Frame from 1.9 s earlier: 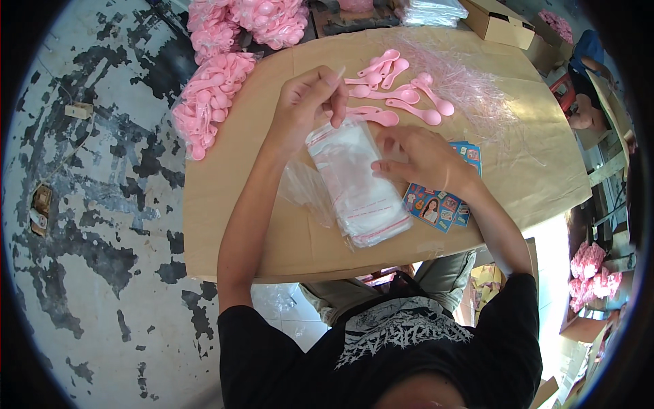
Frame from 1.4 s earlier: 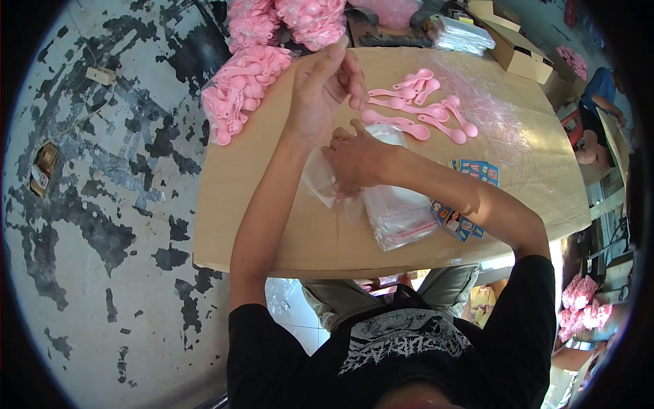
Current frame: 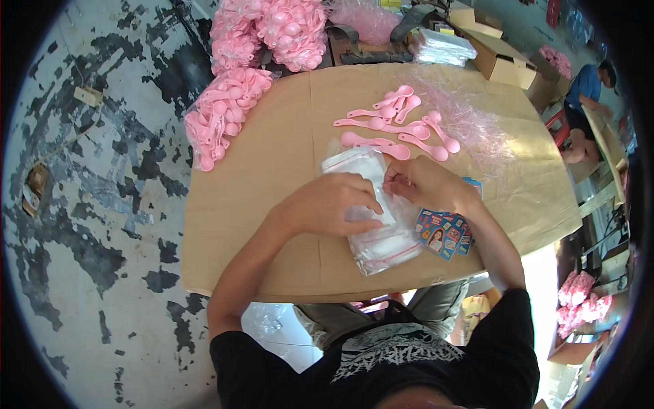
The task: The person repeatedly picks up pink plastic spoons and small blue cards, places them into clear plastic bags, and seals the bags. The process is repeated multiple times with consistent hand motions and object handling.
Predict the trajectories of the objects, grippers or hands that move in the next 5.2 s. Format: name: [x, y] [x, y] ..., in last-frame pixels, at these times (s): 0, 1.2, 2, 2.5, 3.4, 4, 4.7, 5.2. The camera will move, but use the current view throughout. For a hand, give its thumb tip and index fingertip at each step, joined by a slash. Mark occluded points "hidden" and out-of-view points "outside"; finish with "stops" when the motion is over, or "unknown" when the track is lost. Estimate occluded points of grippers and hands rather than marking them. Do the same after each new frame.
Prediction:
clear plastic bag: [386, 208] [379, 126] [369, 120] [428, 162] [336, 119] [357, 127] [364, 127] [366, 129]
blue printed card: hidden [445, 166] [417, 159] [404, 159] [311, 120] [333, 129] stops
pink plastic spoon: [442, 135] [442, 135] [442, 135] [442, 135] [472, 98] [464, 114] [479, 123] [481, 118]
left hand: [369, 222]/[372, 212] [393, 136]/[393, 130] [415, 149]/[416, 144] [412, 150]/[422, 133] [339, 112]/[331, 96] [359, 124]/[356, 103] [363, 127]/[359, 105] unknown
right hand: [393, 187]/[394, 183] [447, 174]/[445, 164] [428, 177]/[420, 171] [422, 169]/[410, 153] [478, 93]/[471, 95] [476, 105]/[468, 100] [484, 116]/[478, 102] [490, 111]/[484, 98]

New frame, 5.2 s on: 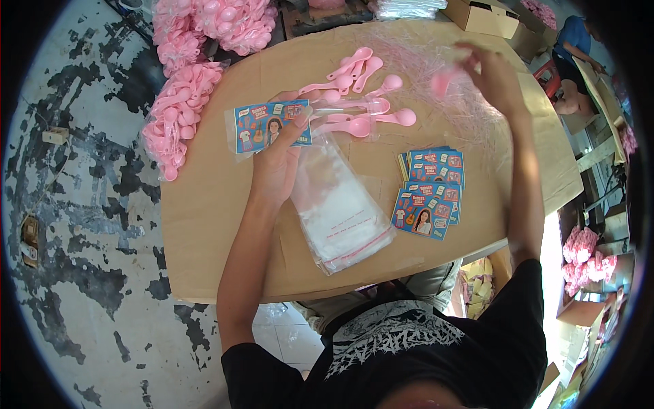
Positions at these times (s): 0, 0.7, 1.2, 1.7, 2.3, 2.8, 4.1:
clear plastic bag: [288, 126] [290, 128] [304, 133] [424, 70] [413, 110] [422, 159] [413, 160]
blue printed card: [268, 128] [271, 129] [283, 137] [412, 74] [408, 118] [420, 182] [412, 175]
pink plastic spoon: [449, 77] [440, 66] [330, 121] [441, 68] [415, 106] [418, 132] [406, 128]
right hand: [460, 68]/[450, 53] [466, 53]/[453, 43] [379, 108]/[371, 106] [455, 54]/[447, 46] [417, 67]/[421, 80] [429, 92]/[418, 61] [506, 60]/[503, 69]

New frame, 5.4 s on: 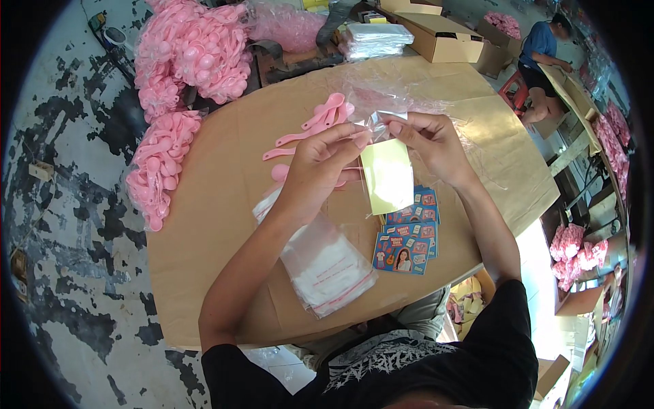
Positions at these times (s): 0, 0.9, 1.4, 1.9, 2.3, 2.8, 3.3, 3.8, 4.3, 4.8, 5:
clear plastic bag: [386, 167] [385, 175] [475, 324] hidden hidden hidden hidden hidden hidden hidden hidden
blue printed card: [387, 177] [385, 179] [475, 324] hidden hidden hidden hidden hidden hidden hidden hidden
clear plastic bag: hidden hidden hidden [338, 240] [340, 168] [335, 156] [311, 145] [310, 153] [338, 148] [369, 173] [372, 178]
blue printed card: hidden hidden [401, 254] [401, 254] [401, 254] [400, 247] [403, 212] [385, 175] [363, 169] [350, 170] [346, 171]
left hand: [361, 136]/[371, 129] [375, 178]/[362, 161] [249, 89]/[255, 62] [308, 237]/[304, 223] [352, 234]/[317, 230] [366, 154]/[375, 148] [356, 154]/[367, 153] [356, 162]/[362, 155] [380, 175]/[377, 139] [368, 161]/[385, 138] [362, 164]/[373, 141]
right hand: [393, 130]/[379, 122] [414, 140]/[406, 132] [483, 232]/[476, 216] [353, 222]/[360, 212] [381, 185]/[373, 183] [408, 249]/[405, 218] [412, 209]/[412, 198] [401, 185]/[394, 180] [393, 185]/[386, 179] [374, 177]/[368, 169] [377, 175]/[373, 162]

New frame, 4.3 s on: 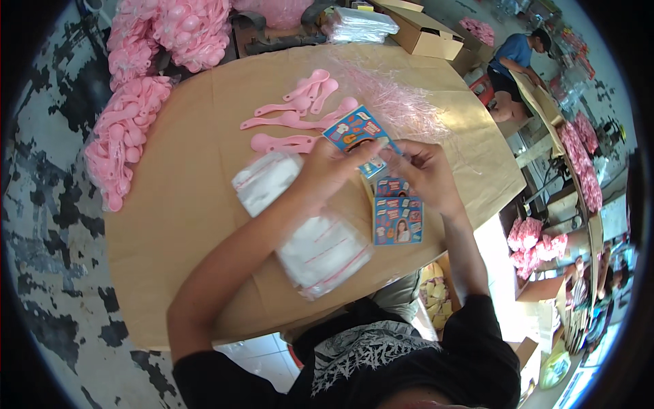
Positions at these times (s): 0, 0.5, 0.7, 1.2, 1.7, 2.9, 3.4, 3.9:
clear plastic bag: [332, 118] [367, 143] [369, 149] [337, 134] [346, 141] [323, 131] [316, 126] [357, 115]
blue printed card: [361, 139] [351, 137] [345, 138] [308, 131] [317, 133] [302, 129] [296, 129] [337, 115]
pink plastic spoon: hidden hidden hidden hidden hidden [390, 102] [367, 106] [361, 118]
left hand: [376, 146]/[371, 113] [372, 129]/[384, 111] [367, 130]/[373, 111] [361, 135]/[346, 112] [362, 143]/[351, 116] [340, 129]/[331, 105] [340, 125]/[327, 103] [360, 137]/[347, 106]
right hand: [387, 158]/[377, 153] [372, 148]/[363, 140] [373, 146]/[365, 135] [403, 106]/[387, 123] [347, 159]/[339, 133] [407, 89]/[400, 96] [408, 91]/[392, 107] [428, 100]/[425, 96]

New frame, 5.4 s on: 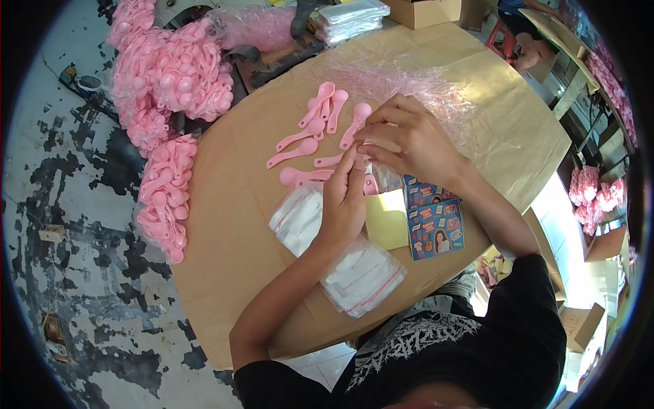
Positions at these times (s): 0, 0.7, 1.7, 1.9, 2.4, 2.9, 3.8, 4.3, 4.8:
clear plastic bag: [383, 199] [388, 202] [378, 185] [380, 182] [381, 174] [384, 182] [397, 188] [395, 180] [503, 318]
blue printed card: [387, 219] [388, 220] [380, 193] [382, 189] [384, 181] [384, 187] [400, 195] [397, 187] [503, 318]
pink plastic spoon: [370, 184] [375, 182] [362, 155] [362, 156] [360, 149] [362, 149] [372, 159] [369, 149] hidden
left hand: [360, 159]/[360, 139] [369, 165]/[370, 143] [347, 148]/[362, 140] [343, 148]/[359, 140] [357, 151]/[364, 142] [354, 154]/[356, 137] [354, 164]/[361, 177] [385, 170]/[371, 168] [346, 145]/[369, 145]
right hand: [372, 152]/[364, 136] [390, 130]/[399, 122] [373, 159]/[365, 151] [374, 156]/[367, 152] [389, 141]/[370, 133] [403, 143]/[387, 146] [408, 148]/[406, 154] [403, 152]/[390, 138] [523, 218]/[517, 206]

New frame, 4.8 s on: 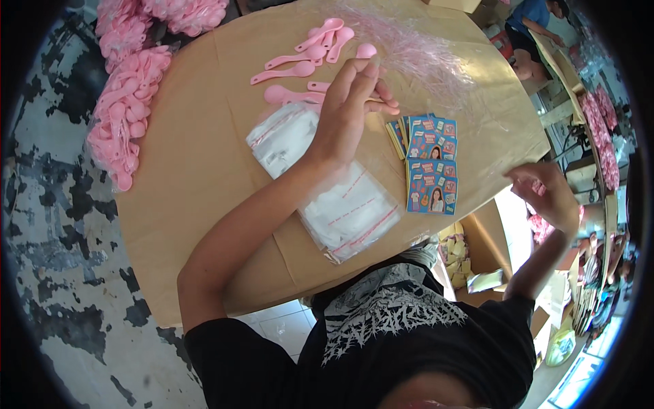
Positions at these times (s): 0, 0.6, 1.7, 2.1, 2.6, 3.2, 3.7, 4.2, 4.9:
clear plastic bag: hidden [343, 186] [366, 102] [357, 97] [346, 91] [341, 110] [359, 116] [381, 98] [364, 90]
blue printed card: [431, 187] [431, 187] [431, 186] [431, 128] [409, 90] [387, 106] [374, 99] [368, 91] [344, 89]
left hand: [369, 62]/[384, 74] [324, 66]/[360, 75] [387, 78]/[392, 68] [372, 69]/[367, 45] [361, 60]/[358, 41] [374, 83]/[357, 44] [382, 90]/[383, 73] [375, 71]/[370, 44] [392, 101]/[373, 68]
right hand: [512, 186]/[507, 174] [368, 158]/[374, 157] [438, 181]/[437, 164] [440, 130]/[438, 132] [421, 93]/[412, 93] [400, 108]/[395, 108] [398, 106]/[392, 108] [391, 99]/[383, 103] [368, 99]/[360, 83]

